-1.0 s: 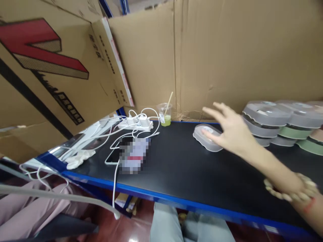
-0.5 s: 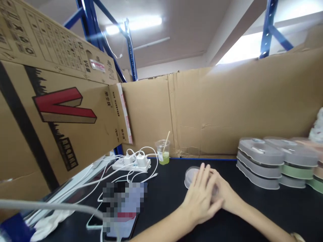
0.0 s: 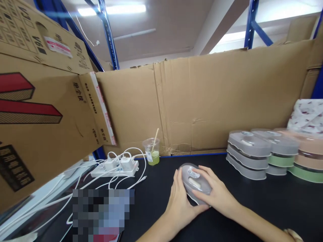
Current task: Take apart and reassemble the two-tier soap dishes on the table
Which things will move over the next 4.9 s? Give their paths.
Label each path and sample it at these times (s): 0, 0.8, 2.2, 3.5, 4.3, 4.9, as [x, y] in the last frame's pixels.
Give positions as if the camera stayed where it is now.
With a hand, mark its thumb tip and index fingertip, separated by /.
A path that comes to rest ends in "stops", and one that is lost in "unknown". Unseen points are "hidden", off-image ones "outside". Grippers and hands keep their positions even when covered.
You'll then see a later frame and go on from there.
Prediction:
clear soap dish lid: [195, 179] [215, 171] stops
gray soap dish base: [196, 189] [195, 182] [195, 170] [193, 171] stops
cream soap dish tray: [195, 185] [194, 183] [174, 174] [168, 176] stops
clear soap dish lid: [249, 140] [249, 140] [249, 140] [247, 139] [219, 142] [193, 160]
gray soap dish base: [249, 147] [249, 147] [249, 147] [248, 146] [219, 149] [185, 178]
left hand: [203, 208]/[180, 170] [201, 201]/[181, 168] [187, 191]/[181, 179] [192, 189]/[188, 170] [203, 191]/[190, 168] [189, 177]/[191, 169]
right hand: [194, 188]/[191, 172] [197, 190]/[192, 168] [199, 181]/[196, 169] [226, 152]/[232, 138] [221, 154]/[224, 143] [202, 174]/[192, 161]

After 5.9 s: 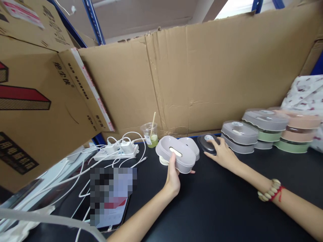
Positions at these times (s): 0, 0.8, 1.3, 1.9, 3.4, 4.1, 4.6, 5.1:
gray soap dish base: [176, 153] [171, 152] [167, 152] [170, 153] [181, 155] [195, 143] [192, 142] [189, 144]
cream soap dish tray: [176, 152] [171, 151] [168, 151] [170, 151] [179, 153] [177, 152] [167, 145] [168, 148]
left hand: [177, 150]/[180, 150] [169, 149]/[172, 148] [161, 148]/[163, 148] [161, 150]/[166, 146] [179, 154]/[181, 148] [170, 146]/[179, 146] [165, 144]/[167, 146] [163, 149]/[158, 145]
right hand: [206, 152]/[207, 142] [204, 149]/[209, 144] [203, 150]/[202, 140] [206, 152]/[208, 144] [196, 166]/[189, 143] [199, 154]/[189, 146] [195, 151]/[195, 144] [193, 154]/[191, 146]

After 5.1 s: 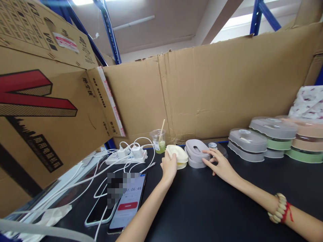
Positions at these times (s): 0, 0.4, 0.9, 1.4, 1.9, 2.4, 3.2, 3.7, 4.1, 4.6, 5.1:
clear soap dish lid: [248, 137] [248, 137] [248, 137] [246, 138] [221, 137] [199, 177] [218, 143] [219, 147] [216, 147] stops
gray soap dish base: [247, 144] [247, 144] [247, 144] [245, 144] [222, 144] [200, 185] [212, 186] stops
left hand: [172, 155]/[167, 150] [173, 161]/[169, 154] [180, 160]/[181, 150] [216, 193]/[215, 192] [222, 188]/[217, 165] [222, 192]/[212, 161] [193, 162]/[196, 157] [195, 164]/[198, 164] [195, 165]/[197, 161] [188, 166]/[184, 159] [195, 170]/[191, 162]
right hand: [202, 159]/[199, 153] [204, 160]/[198, 154] [220, 146]/[217, 137] [235, 140]/[240, 132] [221, 147]/[221, 136] [205, 192]/[195, 167] [215, 150]/[218, 140] [213, 154]/[217, 144] [217, 153]/[214, 148] [205, 162]/[198, 155] [202, 161]/[198, 154]

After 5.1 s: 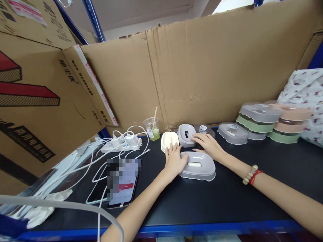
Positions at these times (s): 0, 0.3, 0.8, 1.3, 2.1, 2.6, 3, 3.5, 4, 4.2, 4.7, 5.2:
gray soap dish base: [197, 166] [197, 166] [197, 166] [197, 166] [197, 166] [197, 166] [197, 166] [197, 166] [197, 166] [197, 166] [200, 165] [190, 144]
cream soap dish tray: [194, 164] [194, 164] [194, 164] [194, 164] [194, 164] [194, 164] [194, 164] [194, 164] [194, 164] [194, 164] [197, 162] [189, 151]
left hand: [185, 154]/[183, 147] [186, 153]/[181, 148] [185, 154]/[181, 148] [183, 151]/[181, 147] [175, 144]/[176, 147] [176, 145]/[177, 148] [176, 145]/[176, 149] [175, 148]/[177, 149] [176, 149]/[178, 151] [178, 147]/[180, 147] [193, 181]/[192, 150] [184, 146]/[172, 130]
right hand: [193, 146]/[189, 140] [192, 146]/[189, 142] [194, 142]/[189, 139] [194, 143]/[190, 141] [195, 143]/[192, 135] [193, 139]/[188, 135] [192, 140]/[187, 137] [191, 145]/[189, 138] [190, 144]/[191, 140] [193, 142]/[191, 137] [196, 171]/[184, 149] [197, 153]/[185, 139]

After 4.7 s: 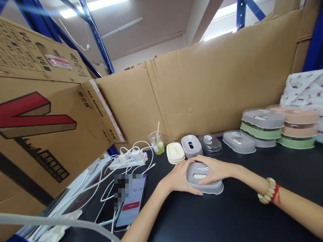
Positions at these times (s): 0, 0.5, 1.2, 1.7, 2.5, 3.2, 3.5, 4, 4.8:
gray soap dish base: [204, 179] [192, 157] [191, 140] [191, 145] stops
cream soap dish tray: [200, 176] [191, 164] [166, 144] [171, 145] [175, 149] stops
left hand: [201, 198]/[197, 162] [186, 160]/[175, 143] [154, 141]/[154, 143] [156, 139]/[158, 145] [171, 153]/[171, 152] [184, 163]/[186, 156] [191, 173]/[196, 174] [191, 173]/[194, 175] [212, 190]/[214, 193]
right hand: [202, 186]/[188, 162] [200, 166]/[188, 152] [186, 146]/[191, 139] [187, 147]/[182, 139] [179, 156]/[171, 155] [201, 143]/[196, 137] [220, 139]/[223, 132] [225, 138]/[227, 134] [224, 139]/[230, 133]

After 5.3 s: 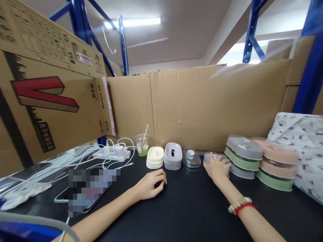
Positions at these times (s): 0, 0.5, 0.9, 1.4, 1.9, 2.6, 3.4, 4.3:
clear soap dish lid: [216, 161] [205, 189] [161, 180] [159, 184] [162, 184] [193, 156] [189, 158] [179, 163]
gray soap dish base: [217, 168] [205, 201] [161, 187] [160, 191] [163, 193] [170, 187] [171, 187] [156, 176]
cream soap dish tray: hidden hidden hidden hidden hidden [171, 183] [172, 184] [157, 179]
left hand: [162, 183]/[165, 187] [165, 193]/[168, 172] [157, 197]/[161, 165] [158, 196]/[162, 168] [158, 200]/[163, 167] [165, 200]/[165, 168] [167, 197]/[166, 169] [150, 158]/[159, 164]
right hand: [207, 161]/[211, 153] [186, 185]/[189, 176] [169, 196]/[160, 172] [165, 197]/[159, 173] [171, 194]/[164, 175] [191, 157]/[193, 150] [189, 156]/[189, 153] [157, 182]/[155, 173]

